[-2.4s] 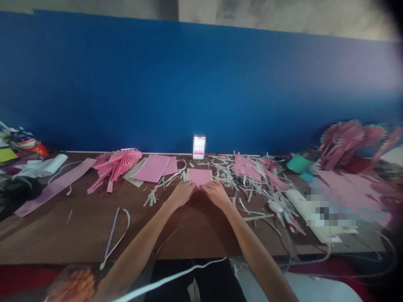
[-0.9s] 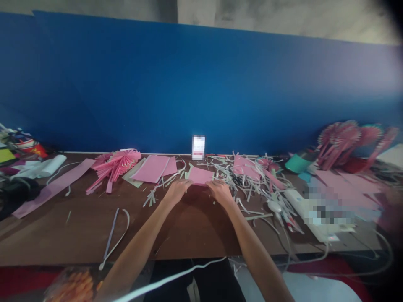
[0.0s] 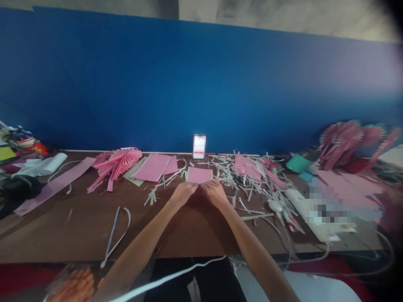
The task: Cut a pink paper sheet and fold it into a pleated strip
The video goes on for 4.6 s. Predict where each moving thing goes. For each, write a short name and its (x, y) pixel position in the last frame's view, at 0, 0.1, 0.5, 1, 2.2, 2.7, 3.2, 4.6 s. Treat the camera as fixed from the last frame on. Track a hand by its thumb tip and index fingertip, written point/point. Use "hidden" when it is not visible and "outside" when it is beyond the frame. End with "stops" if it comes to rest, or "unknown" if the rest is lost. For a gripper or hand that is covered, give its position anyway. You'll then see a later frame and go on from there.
pink paper sheet with pale edge strips: (200, 176) (200, 176) (200, 177) (202, 175) (202, 190) (200, 191) (196, 179) (197, 176)
left hand: (193, 189)/(197, 188) (194, 189)/(198, 188) (188, 189)/(194, 188) (182, 185)/(194, 179) (195, 180)/(195, 178) (193, 181)/(195, 180) (188, 183)/(194, 178) (196, 189)/(198, 189)
right hand: (205, 189)/(202, 187) (205, 188)/(202, 188) (210, 187)/(207, 189) (215, 183)/(210, 182) (211, 183)/(207, 178) (208, 181)/(206, 180) (209, 188)/(203, 184) (205, 189)/(203, 189)

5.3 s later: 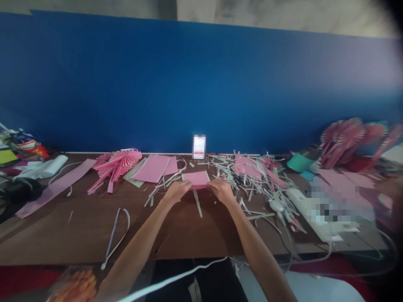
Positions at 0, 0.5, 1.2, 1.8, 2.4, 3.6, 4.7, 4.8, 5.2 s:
pink paper sheet with pale edge strips: (196, 180) (201, 176) (202, 178) (201, 176) (202, 185) (196, 183) stops
left hand: (190, 188)/(192, 187) (191, 185)/(194, 183) (191, 189)/(200, 185) (186, 187)/(196, 183) (198, 188)/(200, 182) (197, 189)/(199, 187) (191, 189)/(197, 186) (190, 190)/(196, 187) (196, 191)/(199, 189)

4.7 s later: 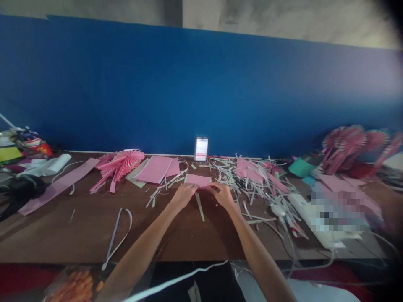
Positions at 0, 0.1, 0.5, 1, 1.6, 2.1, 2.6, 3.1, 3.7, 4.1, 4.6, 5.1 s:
pink paper sheet with pale edge strips: (198, 181) (197, 182) (197, 183) (198, 181) (200, 181) (201, 180) (200, 181) (199, 179) (199, 179) (196, 169) (201, 177) (201, 178)
left hand: (193, 191)/(199, 188) (192, 191)/(198, 189) (198, 193)/(201, 191) (194, 191)/(200, 188) (187, 191)/(197, 187) (184, 188)/(194, 183) (192, 190)/(199, 187) (192, 190)/(199, 185) (191, 190)/(199, 184) (193, 182)/(190, 176) (195, 182)/(187, 176) (196, 188)/(199, 186)
right hand: (209, 188)/(207, 187) (208, 189)/(206, 186) (207, 191)/(205, 190) (209, 191)/(205, 190) (216, 192)/(205, 186) (216, 190)/(207, 185) (212, 189)/(205, 185) (211, 188)/(206, 185) (212, 187)/(207, 182) (202, 193)/(201, 187) (209, 189)/(203, 185) (211, 190)/(204, 188)

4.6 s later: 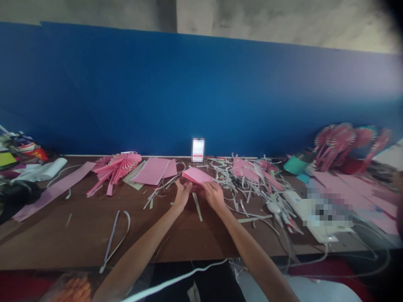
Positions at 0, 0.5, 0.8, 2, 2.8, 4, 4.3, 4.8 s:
left hand: (192, 183)/(184, 177) (193, 189)/(196, 186) (190, 189)/(194, 188) (193, 191)/(196, 190) (192, 190)/(195, 191) (188, 189)/(191, 189) (185, 189)/(192, 188) (183, 189)/(194, 186)

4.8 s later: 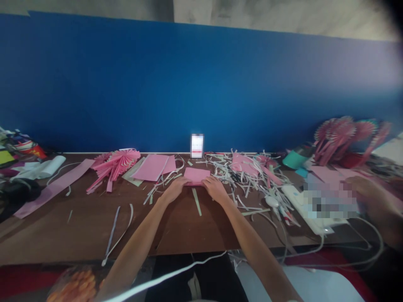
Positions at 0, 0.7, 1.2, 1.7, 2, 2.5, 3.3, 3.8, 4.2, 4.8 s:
left hand: (183, 185)/(193, 181) (194, 187)/(197, 186) (193, 188)/(197, 188) (195, 189)/(196, 190) (195, 189)/(197, 190) (191, 187)/(196, 187) (184, 183)/(189, 184) (182, 184)/(193, 183) (191, 187)/(195, 187) (192, 187)/(195, 187)

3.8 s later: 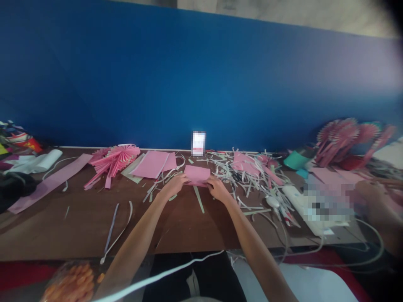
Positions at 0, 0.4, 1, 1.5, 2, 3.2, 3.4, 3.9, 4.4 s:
pink paper sheet with pale edge strips: (197, 175) (197, 175) (196, 175) (196, 176) (196, 175) (203, 169) (205, 165) (200, 172) (197, 174)
left hand: (183, 182)/(193, 182) (191, 185)/(196, 185) (193, 185)/(196, 186) (193, 185)/(195, 187) (183, 183)/(193, 183) (191, 178)/(192, 168) (202, 189)/(205, 178) (190, 181)/(197, 176) (192, 185)/(197, 183)
right hand: (209, 184)/(202, 183) (207, 188)/(197, 185) (206, 188)/(201, 186) (202, 186)/(201, 187) (211, 185)/(203, 185) (207, 180)/(204, 179) (205, 179)/(205, 176) (207, 178)/(210, 173) (205, 185)/(200, 184)

